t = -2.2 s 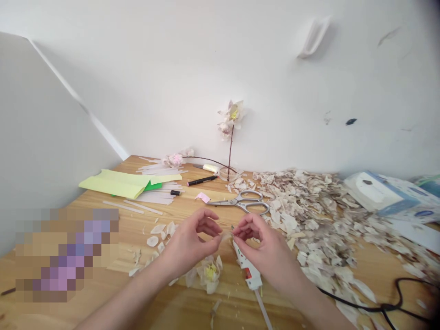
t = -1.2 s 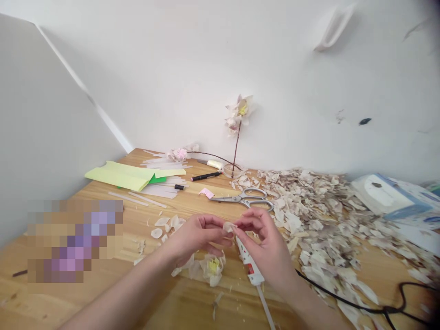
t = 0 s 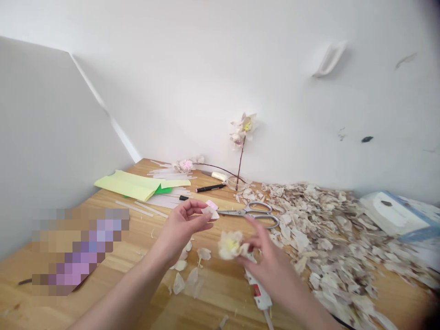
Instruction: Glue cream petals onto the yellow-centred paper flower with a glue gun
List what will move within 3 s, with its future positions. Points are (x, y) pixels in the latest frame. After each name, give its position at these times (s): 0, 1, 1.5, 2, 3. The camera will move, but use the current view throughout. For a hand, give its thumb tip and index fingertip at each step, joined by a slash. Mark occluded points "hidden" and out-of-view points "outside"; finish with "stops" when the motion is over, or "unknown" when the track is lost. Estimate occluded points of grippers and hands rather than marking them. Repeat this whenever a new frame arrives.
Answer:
yellow-centred paper flower head: (231, 245) (246, 243) (243, 247) (224, 276) (228, 268)
cream petal: (212, 213) (230, 235) (233, 233) (217, 223) (219, 222)
left hand: (214, 214)/(208, 208) (226, 229)/(226, 219) (234, 230)/(230, 218) (223, 220)/(217, 215) (221, 220)/(218, 214)
right hand: (243, 256)/(245, 220) (252, 249)/(270, 221) (251, 249)/(260, 223) (248, 273)/(225, 251) (239, 289)/(227, 250)

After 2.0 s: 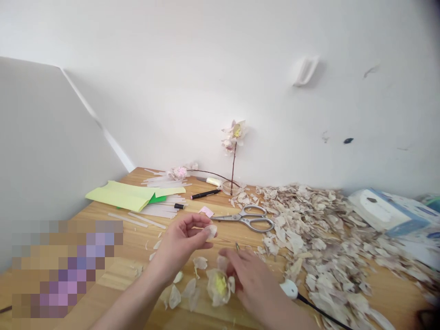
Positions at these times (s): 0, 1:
yellow-centred paper flower head: (220, 285) (224, 277)
right hand: (245, 280)/(222, 259) (237, 298)/(224, 257)

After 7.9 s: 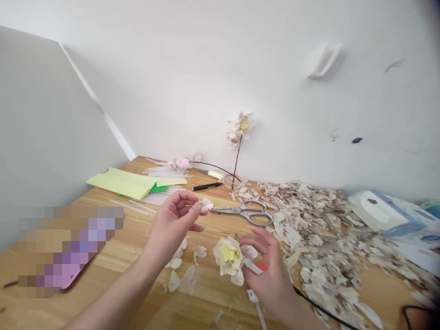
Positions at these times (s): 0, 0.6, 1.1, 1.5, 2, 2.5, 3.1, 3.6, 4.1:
yellow-centred paper flower head: (230, 256) (244, 242) (251, 243) (254, 241) (251, 243) (249, 243) (247, 243) (245, 248) (246, 250)
cream petal: (206, 205) (212, 215) (214, 216) (218, 224) (221, 224) (223, 231) (225, 233) stops
left hand: (207, 202)/(198, 202) (215, 213)/(209, 210) (217, 216)/(211, 211) (226, 221)/(217, 217) (226, 222)/(217, 211) (226, 228)/(219, 216) (229, 232)/(221, 219) (231, 235)/(224, 222) (234, 236)/(226, 223)
right hand: (240, 257)/(249, 230) (249, 249)/(263, 220) (247, 249)/(267, 224) (249, 246)/(271, 225) (246, 248)/(265, 226) (243, 252)/(263, 229) (240, 252)/(260, 230) stops

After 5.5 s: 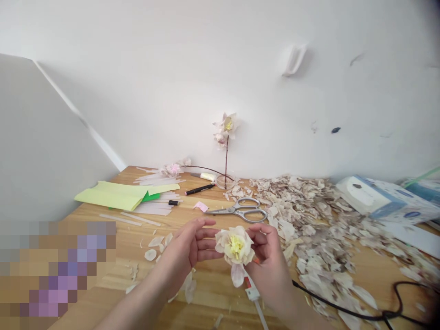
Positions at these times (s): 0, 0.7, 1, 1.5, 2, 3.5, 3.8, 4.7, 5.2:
yellow-centred paper flower head: (235, 246) (238, 248) (240, 247) (239, 247) (238, 250) (233, 259) (233, 259) (238, 258) (253, 272)
left hand: (206, 219)/(215, 222) (207, 221)/(217, 223) (208, 222)/(217, 226) (210, 226)/(221, 228) (222, 244)/(220, 226) (220, 246)/(219, 226) (221, 247)/(220, 225) (224, 242)/(225, 227) (231, 237)/(236, 234)
right hand: (234, 251)/(249, 231) (237, 249)/(249, 231) (239, 248)/(250, 229) (240, 247)/(250, 228) (239, 249)/(248, 230) (240, 256)/(244, 234) (240, 256)/(244, 234) (244, 257)/(246, 234) (256, 270)/(263, 245)

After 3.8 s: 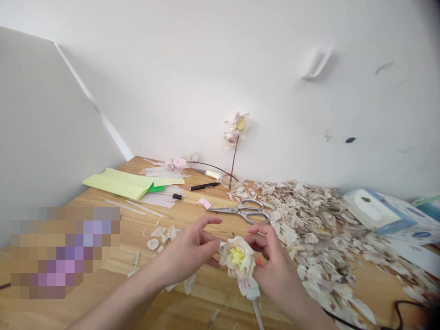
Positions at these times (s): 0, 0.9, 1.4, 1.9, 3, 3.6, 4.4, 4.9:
yellow-centred paper flower head: (237, 257) (243, 256) (260, 273) (265, 329) (246, 283) (253, 265) (218, 282) (216, 286)
left hand: (226, 243)/(225, 222) (229, 239)/(230, 224) (238, 234)/(241, 232) (244, 274)/(256, 280) (225, 239)/(241, 251) (208, 218)/(215, 218) (182, 225)/(176, 227) (174, 228)/(178, 225)
right hand: (242, 255)/(248, 233) (246, 256)/(251, 234) (258, 270)/(268, 247) (265, 318)/(275, 289) (239, 278)/(257, 255) (244, 269)/(261, 246) (231, 285)/(227, 264) (241, 298)/(233, 272)

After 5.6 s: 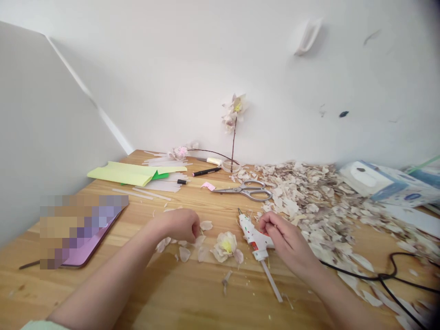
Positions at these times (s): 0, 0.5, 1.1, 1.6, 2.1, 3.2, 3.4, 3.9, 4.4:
white hot glue gun: (254, 238) (254, 238) (254, 238) (254, 238) (254, 238) (285, 218) (294, 227) (286, 227) (287, 218)
cream petal: hidden (187, 228) (209, 217) (242, 239) (244, 228) (221, 200) (222, 200) (226, 202) (227, 203)
left hand: (189, 239)/(193, 243) (183, 236)/(194, 227) (210, 220)/(215, 212) (240, 255)/(250, 219) (255, 232)/(260, 233) (228, 198)/(223, 200) (229, 197)/(224, 199) (230, 199)/(225, 201) (234, 201)/(228, 202)
right hand: (266, 223)/(262, 231) (264, 226)/(256, 226) (259, 220)/(254, 221) (249, 235)/(249, 234) (254, 230)/(255, 226) (280, 225)/(277, 220) (277, 236)/(274, 222) (269, 228)/(276, 240) (269, 224)/(278, 242)

